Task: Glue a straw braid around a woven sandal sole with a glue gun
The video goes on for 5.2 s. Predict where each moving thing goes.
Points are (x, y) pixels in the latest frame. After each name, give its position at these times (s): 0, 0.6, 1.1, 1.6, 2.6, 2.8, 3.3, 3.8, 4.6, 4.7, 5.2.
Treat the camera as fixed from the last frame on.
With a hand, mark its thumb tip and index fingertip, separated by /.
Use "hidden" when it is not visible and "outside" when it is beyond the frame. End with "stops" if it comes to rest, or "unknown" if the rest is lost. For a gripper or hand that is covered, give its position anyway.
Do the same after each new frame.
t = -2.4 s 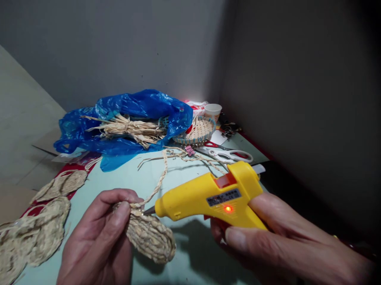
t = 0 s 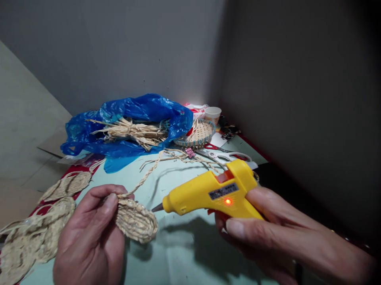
yellow hot glue gun: (217, 194) (207, 185) (204, 185) stops
woven straw sandal sole: hidden (129, 216) (158, 219) (173, 219) (181, 224) (181, 224) (182, 226) (181, 226) (181, 226) (181, 224) (176, 214)
straw braid strand: hidden (143, 171) (163, 177) (169, 177) hidden hidden (187, 182) (187, 183) (194, 175) (193, 173) (195, 166)
right hand: (221, 221)/(219, 235) (199, 185)/(202, 215) (193, 216)/(196, 224) (191, 210)/(198, 243) (196, 215)/(207, 241) (196, 218)/(208, 242) (196, 220)/(209, 243) (195, 220)/(207, 243) (196, 218)/(178, 204) (196, 215)/(179, 202) (198, 203)/(189, 194)

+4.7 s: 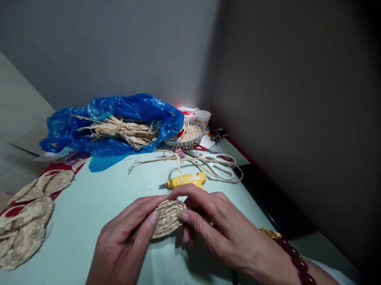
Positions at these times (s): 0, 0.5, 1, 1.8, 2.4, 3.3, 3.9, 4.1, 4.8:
woven straw sandal sole: (165, 219) (161, 210) (167, 201) (161, 220) (157, 231) (161, 229) (171, 215) (175, 218) (186, 222)
straw braid strand: (180, 171) (181, 164) (185, 159) (179, 168) (175, 172) stops
left hand: (158, 211)/(169, 199) (92, 182)/(89, 177) unknown
right hand: (180, 210)/(164, 198) (182, 198)/(175, 191) (186, 189)/(183, 182) (177, 208)/(174, 198) (176, 216)/(167, 207) (178, 213)/(166, 205) (176, 198)/(182, 208) (180, 199)/(188, 208) (184, 190)/(199, 204)

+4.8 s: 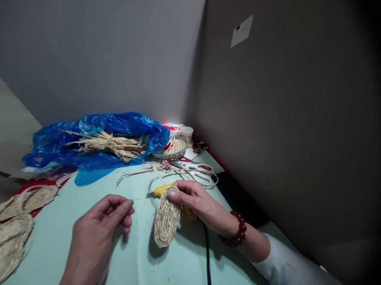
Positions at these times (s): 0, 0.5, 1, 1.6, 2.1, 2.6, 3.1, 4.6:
woven straw sandal sole: (167, 216) (151, 217) (152, 213) (154, 212) (157, 220) (144, 218) (141, 227) (152, 256)
straw braid strand: (160, 177) (147, 175) (144, 176) (149, 176) (152, 180) (151, 178) (150, 181) (170, 192)
left hand: (136, 197)/(128, 205) (143, 200)/(146, 216) (159, 216)/(158, 226) (166, 220)/(165, 223) (169, 232)/(166, 244) (143, 211)/(146, 196) (137, 213)/(139, 199) (149, 233)/(164, 194)
right hand: (165, 191)/(179, 204) (149, 190)/(163, 202) (142, 199)/(153, 205) (146, 201)/(157, 208) (149, 207)/(159, 216) (150, 201)/(153, 194) (155, 194)/(158, 198) (174, 173)/(176, 187)

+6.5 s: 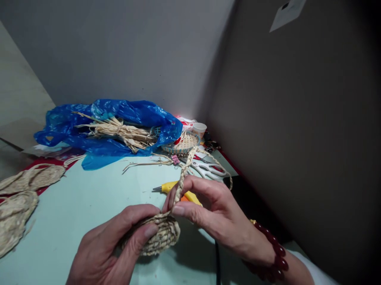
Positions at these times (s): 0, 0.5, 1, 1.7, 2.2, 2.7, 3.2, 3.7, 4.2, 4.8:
yellow hot glue gun: (182, 192) (182, 192) (182, 192) (182, 192) (182, 188) (179, 185) (179, 185) (179, 185) (182, 190) (182, 190)
woven straw sandal sole: (155, 234) (151, 233) (150, 229) (142, 228) (136, 208) (145, 220) (169, 258) (171, 255) (137, 219) (105, 186)
straw braid strand: (182, 182) (181, 180) (177, 179) (167, 173) (159, 167) (171, 170) (168, 190) (156, 200) (150, 188) (145, 176)
left hand: (156, 223)/(159, 217) (151, 217)/(159, 210) (150, 215)/(156, 211) (138, 205)/(140, 207) (124, 198)/(129, 192) (142, 206)/(147, 207) (158, 241)/(175, 237) (158, 234)/(166, 217) unknown
right hand: (170, 204)/(173, 211) (169, 198)/(169, 205) (168, 196)/(167, 202) (188, 171)/(206, 194) (189, 207)/(194, 203) (176, 193)/(178, 197) (168, 200)/(175, 209) (170, 196)/(167, 208) (188, 212)/(196, 209) (198, 215)/(184, 202)

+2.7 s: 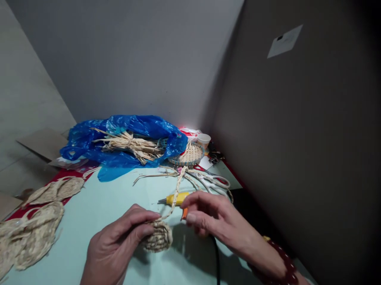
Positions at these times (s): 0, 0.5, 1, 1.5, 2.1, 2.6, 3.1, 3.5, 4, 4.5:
yellow hot glue gun: (183, 199) (183, 199) (183, 199) (187, 203) (188, 206) (220, 208) (216, 214) stops
woven straw sandal sole: (156, 236) (177, 272) (178, 268) (149, 234) (122, 203) (144, 218) (142, 219) stops
straw braid strand: (177, 188) (175, 208) (165, 218) (160, 205) (155, 194) (147, 190) stops
left hand: (154, 223)/(158, 223) (167, 255)/(182, 253) (167, 248)/(173, 233) unknown
right hand: (182, 212)/(184, 213) (176, 220)/(182, 227) (177, 216)/(174, 226) (194, 226)/(201, 222) (202, 233)/(190, 219) (220, 223)/(209, 222) (217, 231)/(205, 218) (217, 236)/(207, 227) (216, 235)/(211, 233) (215, 231)/(210, 230)

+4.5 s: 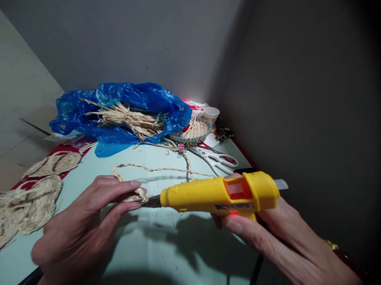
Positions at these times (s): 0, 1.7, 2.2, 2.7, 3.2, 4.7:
straw braid strand: (143, 167) (146, 169) (147, 169) (148, 169) (149, 170) (155, 172)
left hand: (135, 199)/(139, 183) (125, 188)/(118, 175) unknown
right hand: (222, 218)/(215, 214) (226, 216)/(224, 227) (224, 218)/(221, 223) (225, 219)/(218, 222) (223, 220)/(213, 218) unknown

